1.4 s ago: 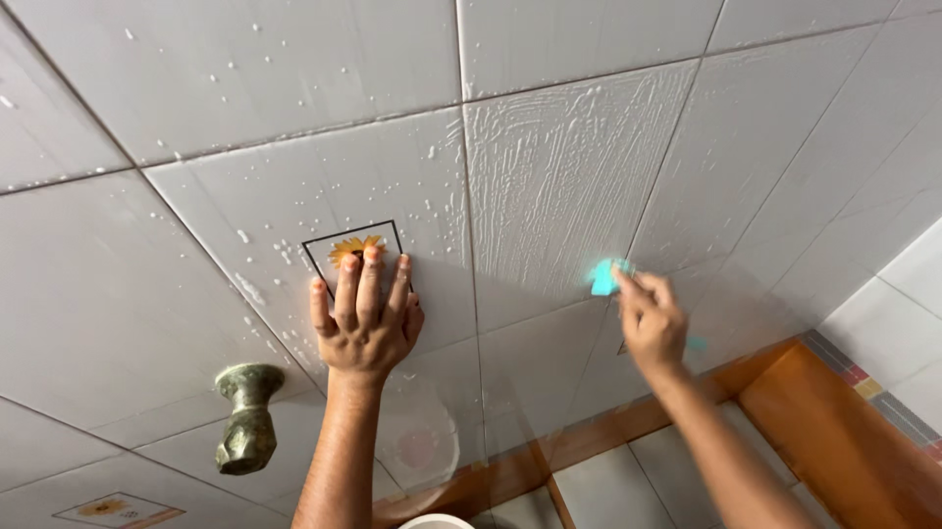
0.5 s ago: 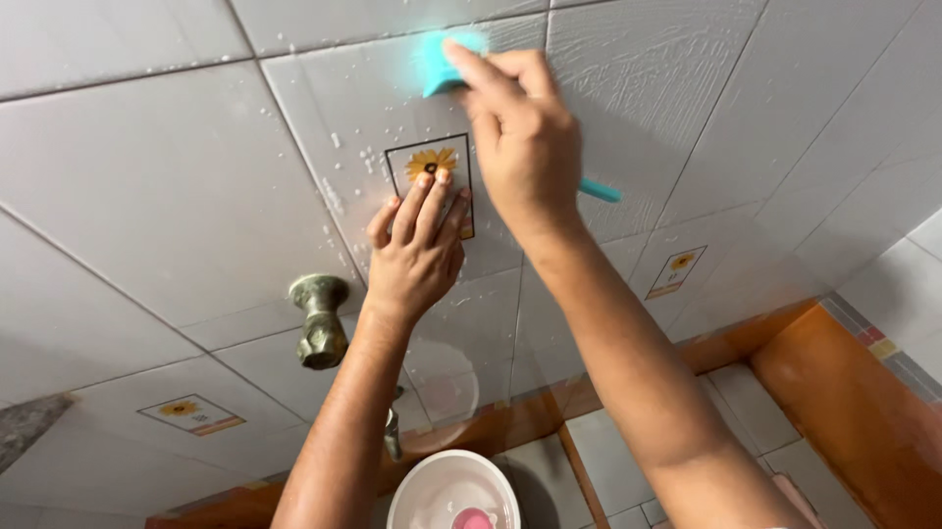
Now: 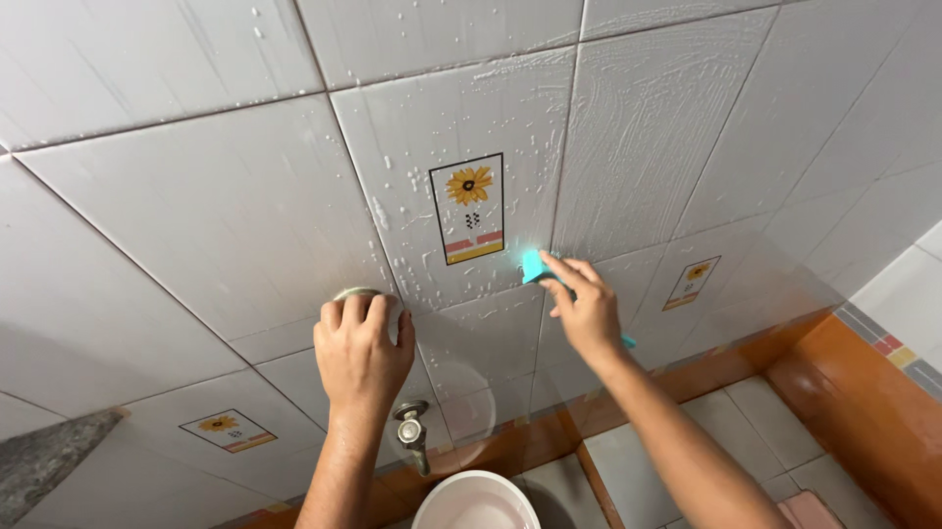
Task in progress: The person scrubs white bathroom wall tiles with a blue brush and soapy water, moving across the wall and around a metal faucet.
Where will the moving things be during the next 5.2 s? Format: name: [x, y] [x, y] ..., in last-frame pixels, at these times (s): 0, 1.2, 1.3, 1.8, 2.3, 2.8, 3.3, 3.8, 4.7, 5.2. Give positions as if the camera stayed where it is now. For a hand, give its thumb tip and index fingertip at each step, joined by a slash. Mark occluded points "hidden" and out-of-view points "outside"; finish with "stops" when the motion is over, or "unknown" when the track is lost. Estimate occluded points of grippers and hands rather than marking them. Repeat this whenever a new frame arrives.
turquoise scrub brush: [537, 269] [520, 270] [521, 204] [493, 281] [461, 294] [415, 263] [386, 252] [410, 148] [472, 300] [477, 331]
left hand: [406, 307]/[391, 299] [475, 306]/[441, 246] [470, 314]/[444, 250] [479, 323]/[448, 279] [476, 360]/[446, 322] [383, 354]/[351, 327] [388, 350]/[365, 328] [396, 328]/[367, 317] [367, 323]/[353, 303] [371, 320]/[358, 297]
right hand: [547, 273]/[543, 247] [533, 271]/[512, 263] [539, 209]/[527, 201] [503, 278]/[482, 275] [474, 284]/[457, 283] [426, 261]/[409, 259] [400, 263]/[385, 256] [427, 182]/[425, 174] [483, 297]/[466, 291] [482, 329]/[474, 319]

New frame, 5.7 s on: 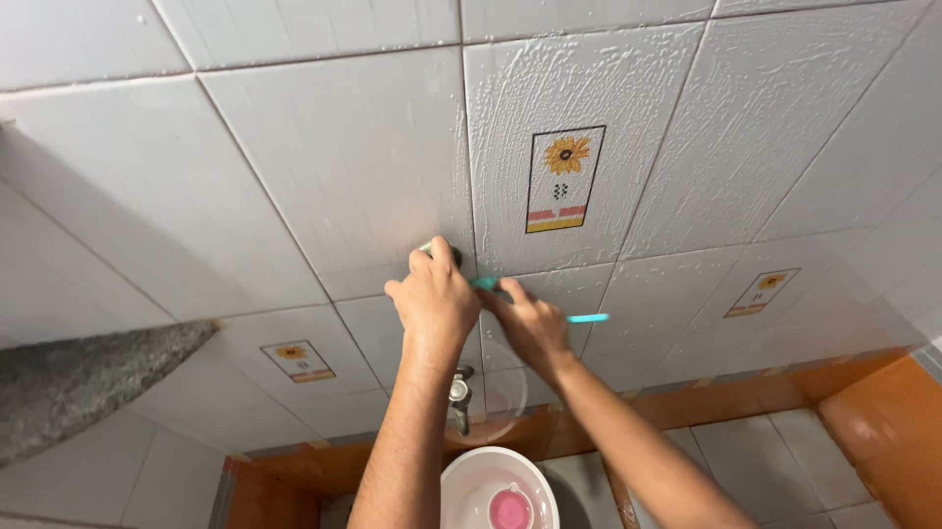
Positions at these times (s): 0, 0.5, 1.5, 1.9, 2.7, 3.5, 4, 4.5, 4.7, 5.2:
turquoise scrub brush: [492, 285] [512, 283] [668, 252] [622, 319] [648, 206] [459, 111] [530, 68] [480, 269] [528, 125] [483, 282]
left hand: [454, 280]/[441, 259] [451, 281]/[442, 260] [481, 283]/[483, 252] [504, 322]/[528, 285] [550, 312]/[567, 253] [467, 230]/[393, 119] [457, 237]/[393, 126] [423, 260]/[401, 178] [424, 262]/[404, 189] [373, 270]/[391, 211]
right hand: [502, 305]/[485, 289] [529, 299]/[519, 289] [669, 263]/[675, 238] [619, 324]/[626, 321] [655, 213]/[666, 215] [486, 127]/[488, 105] [540, 79]/[547, 61] [496, 257]/[494, 242] [532, 159]/[537, 141] [481, 280]/[490, 280]

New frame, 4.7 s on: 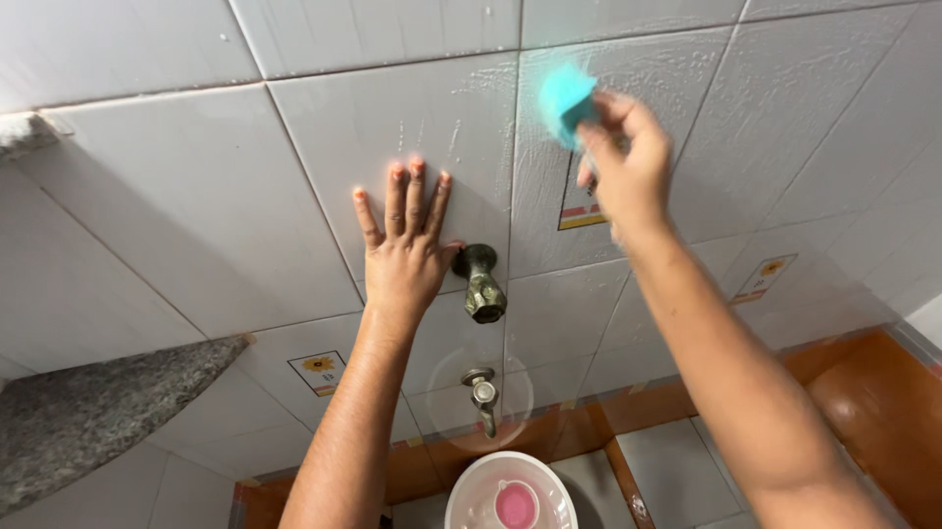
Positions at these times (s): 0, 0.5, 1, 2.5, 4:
turquoise scrub brush: [573, 107] [515, 266] [513, 282] [445, 232] [332, 160]
left hand: [461, 248]/[446, 176] [418, 257]/[437, 198] [505, 330]/[477, 272] [307, 219]/[309, 180] [276, 224]/[229, 182]
right hand: [578, 139]/[580, 123] [514, 263]/[520, 264] [512, 283]/[524, 277] [453, 239]/[457, 213] [351, 192]/[372, 154]

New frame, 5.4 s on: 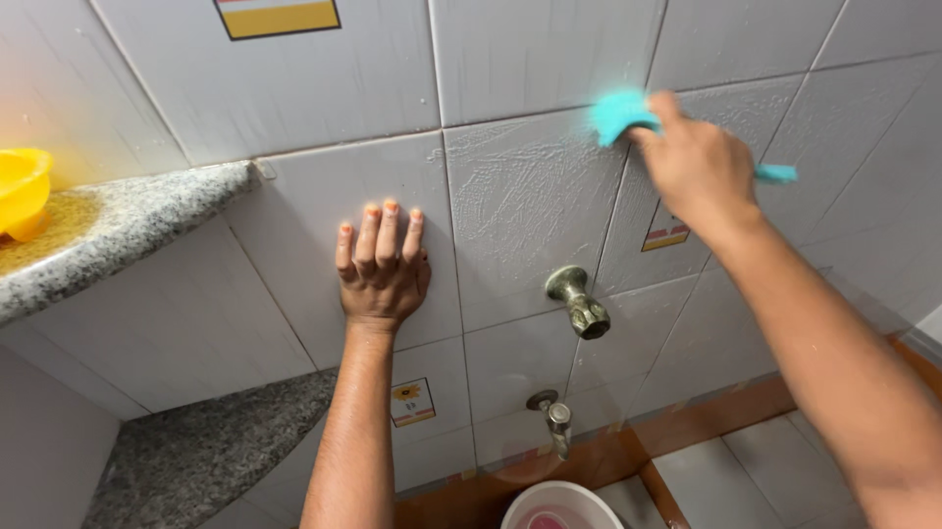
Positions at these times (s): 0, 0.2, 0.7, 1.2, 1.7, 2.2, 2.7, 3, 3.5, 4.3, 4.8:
turquoise scrub brush: [629, 118] [557, 139] [480, 253] [484, 324] [473, 227] [514, 199] [520, 299] [506, 245] [512, 177] [553, 198] [535, 284]
left hand: [412, 243]/[415, 207] [405, 243]/[411, 209] [492, 333]/[487, 313] [503, 386]/[524, 390] [493, 327]/[519, 334] [508, 303]/[521, 332] [512, 370]/[527, 384] [510, 336]/[522, 324] [519, 285]/[531, 279] [525, 293]/[539, 292] [509, 354]/[517, 345]
right hand: [604, 133]/[629, 111] [562, 164]/[590, 140] [486, 263]/[493, 260] [489, 319]/[489, 314] [482, 242]/[481, 234] [515, 225]/[507, 235] [514, 303]/[513, 309] [504, 272]/[499, 274] [510, 207]/[503, 215] [543, 228]/[542, 228] [530, 295]/[529, 296]

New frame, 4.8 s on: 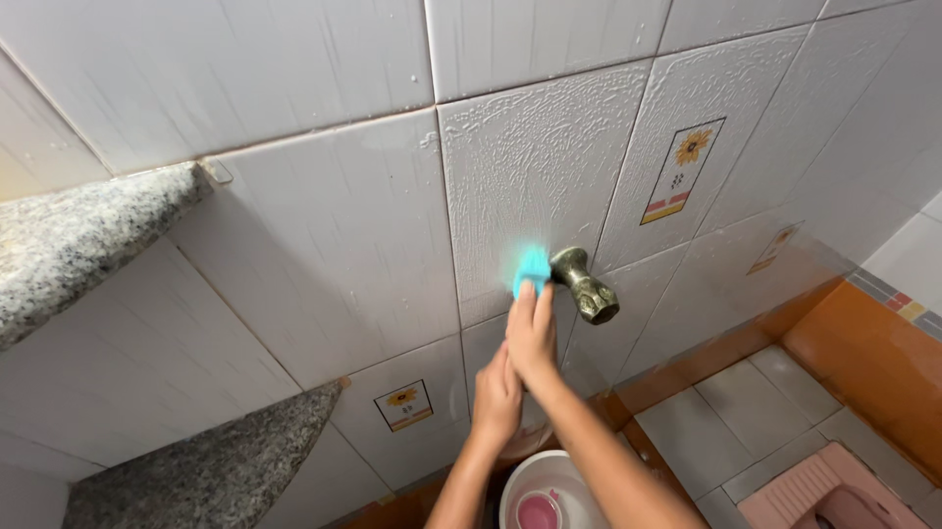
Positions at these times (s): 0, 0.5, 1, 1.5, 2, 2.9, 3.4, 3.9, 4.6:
turquoise scrub brush: [531, 275] [498, 326] [473, 221] [464, 126] [466, 311] [449, 169] [410, 278] [478, 193] [548, 126]
left hand: [511, 354]/[517, 342] [517, 390]/[524, 376] [516, 329]/[525, 314] [514, 260]/[529, 264] [503, 378]/[527, 382] [472, 287]/[500, 298] [490, 350]/[504, 342] [533, 296]/[535, 284] [386, 243]/[370, 217]
right hand: [526, 288]/[524, 287] [500, 325]/[499, 338] [483, 237]/[482, 222] [474, 158]/[474, 163] [469, 309]/[475, 322] [421, 205]/[472, 158] [404, 302]/[354, 264] [480, 227]/[504, 184] [562, 162]/[574, 156]

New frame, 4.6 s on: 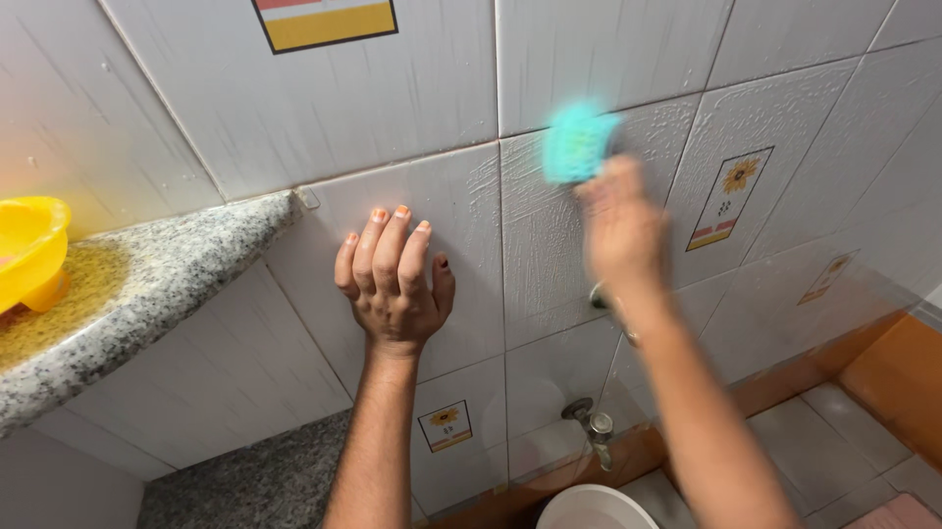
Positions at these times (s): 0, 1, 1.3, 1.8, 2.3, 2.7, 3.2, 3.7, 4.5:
turquoise scrub brush: [583, 150] [475, 219] [513, 235] [500, 266] [514, 220] [512, 318] [514, 369] [473, 245] [472, 366]
left hand: [437, 252]/[425, 228] [471, 295]/[418, 251] [469, 291]/[417, 250] [458, 283]/[405, 247] [452, 284]/[408, 252] [441, 285]/[427, 267] [373, 299]/[389, 270] [359, 325]/[379, 290] [351, 332]/[366, 302]
right hand: [595, 182]/[606, 176] [504, 239]/[507, 234] [529, 265]/[537, 248] [525, 302]/[526, 294] [527, 244]/[516, 275] [520, 320]/[515, 348] [522, 368]/[519, 394] [484, 280]/[480, 312] [482, 366]/[484, 388]

